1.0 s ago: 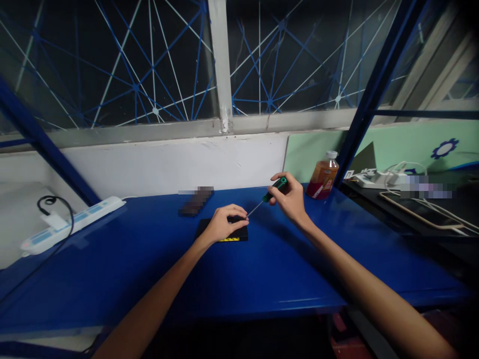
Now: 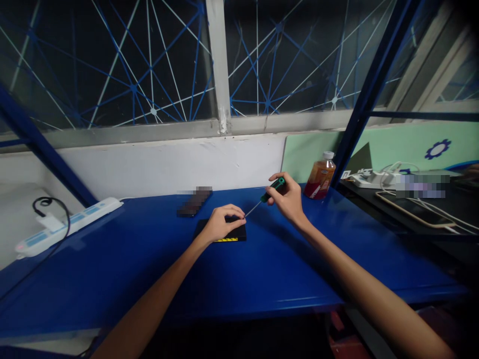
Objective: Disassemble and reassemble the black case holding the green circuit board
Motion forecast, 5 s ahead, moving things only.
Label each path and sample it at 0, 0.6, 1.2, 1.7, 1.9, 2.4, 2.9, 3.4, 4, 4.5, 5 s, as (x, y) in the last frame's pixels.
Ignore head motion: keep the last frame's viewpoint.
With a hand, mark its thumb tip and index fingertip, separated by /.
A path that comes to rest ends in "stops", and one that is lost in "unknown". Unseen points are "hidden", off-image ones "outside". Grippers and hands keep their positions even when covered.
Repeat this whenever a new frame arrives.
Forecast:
black case with yellow label: (222, 230) (222, 230) (222, 231) (222, 218) stops
left hand: (246, 221)/(246, 221) (246, 220)/(246, 221) (247, 242)/(252, 210) (242, 223)/(241, 195) (241, 218)/(238, 192) stops
right hand: (269, 188)/(270, 181) (268, 189)/(269, 181) (271, 187)/(272, 179) (273, 180)/(278, 173) (272, 180)/(277, 174) (269, 182)/(275, 176) (273, 182)/(274, 173) (276, 182)/(276, 175) (273, 181)/(275, 177) stops

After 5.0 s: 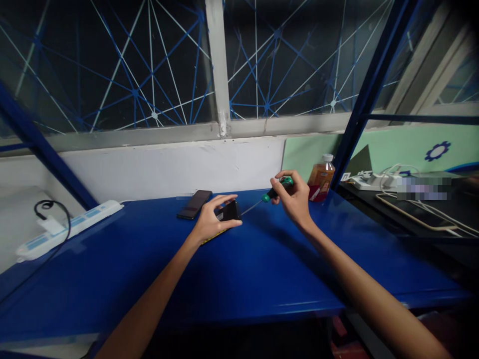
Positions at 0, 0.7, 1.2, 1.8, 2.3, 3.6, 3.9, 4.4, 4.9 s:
green and black screwdriver: (270, 195) (269, 195) (270, 195) (267, 197) (273, 222) (270, 225) (271, 228) stops
left hand: (241, 221)/(238, 197) (240, 220)/(238, 197) (242, 222)/(241, 199) (241, 222)/(239, 200) (245, 232)/(246, 211) (244, 236)/(243, 218) stops
right hand: (274, 181)/(277, 179) (275, 181)/(275, 179) (271, 182)/(274, 181) (269, 189)/(272, 186) (273, 217)/(283, 224) (270, 227)/(273, 224) (272, 235)/(276, 231) (270, 233)/(276, 239) (269, 233)/(279, 239)

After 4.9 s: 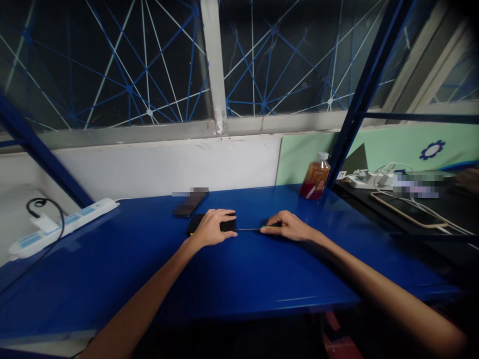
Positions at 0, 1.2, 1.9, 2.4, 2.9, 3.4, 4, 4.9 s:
right hand: (263, 230)/(273, 237) (262, 223)/(274, 231) (261, 226)/(268, 222) stops

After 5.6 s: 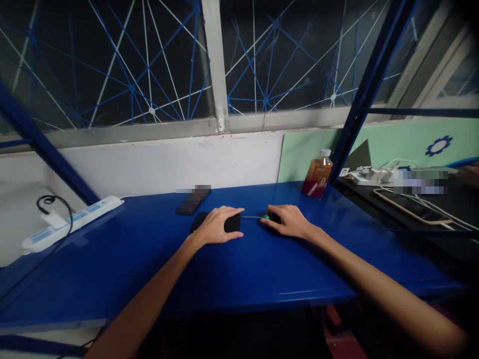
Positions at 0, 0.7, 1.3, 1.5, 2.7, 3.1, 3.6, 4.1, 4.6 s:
green and black screwdriver: (268, 217) (268, 218) (268, 217) (268, 216) (275, 205) (270, 224) stops
right hand: (265, 220)/(269, 218) (264, 223)/(269, 217) (264, 221)/(269, 217) (265, 219)/(270, 216) (271, 210)/(277, 208) (265, 225)/(276, 230) (263, 227)/(277, 232) (267, 229)/(272, 231) (264, 226)/(271, 226)

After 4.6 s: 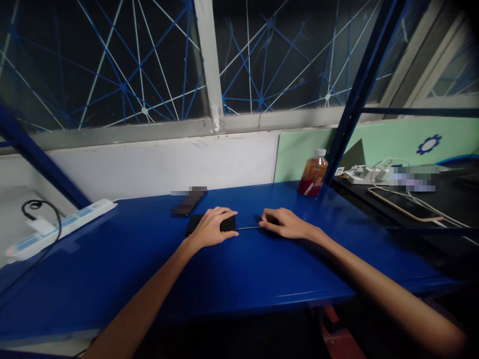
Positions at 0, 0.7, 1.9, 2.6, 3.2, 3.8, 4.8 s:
left hand: (238, 233)/(239, 213) (238, 233)/(239, 214) (238, 232)/(239, 215) (236, 231)/(240, 225) stops

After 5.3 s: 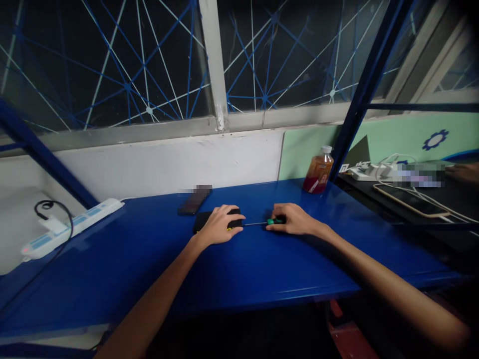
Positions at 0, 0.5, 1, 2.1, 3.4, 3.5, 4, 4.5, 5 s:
black case with yellow label: (218, 221) (217, 221) (218, 221) (218, 222) (224, 231) stops
green and black screwdriver: (272, 221) (271, 221) (271, 221) (282, 210) (281, 211) (280, 211) (281, 210) (282, 210) (278, 213)
left hand: (242, 228)/(246, 219) (242, 228)/(246, 219) (242, 228)/(246, 224) (241, 231)/(244, 207) (241, 217)/(230, 199) (240, 216)/(228, 204) (213, 211)/(221, 206) (211, 235)/(238, 223) (231, 247)/(234, 220)
right hand: (268, 227)/(273, 222) (268, 226)/(271, 222) (267, 228)/(272, 222) (280, 211)/(285, 210) (277, 214)/(284, 213) (277, 213)/(284, 213) (277, 213)/(284, 213) (277, 212)/(285, 213) (274, 213)/(287, 222)

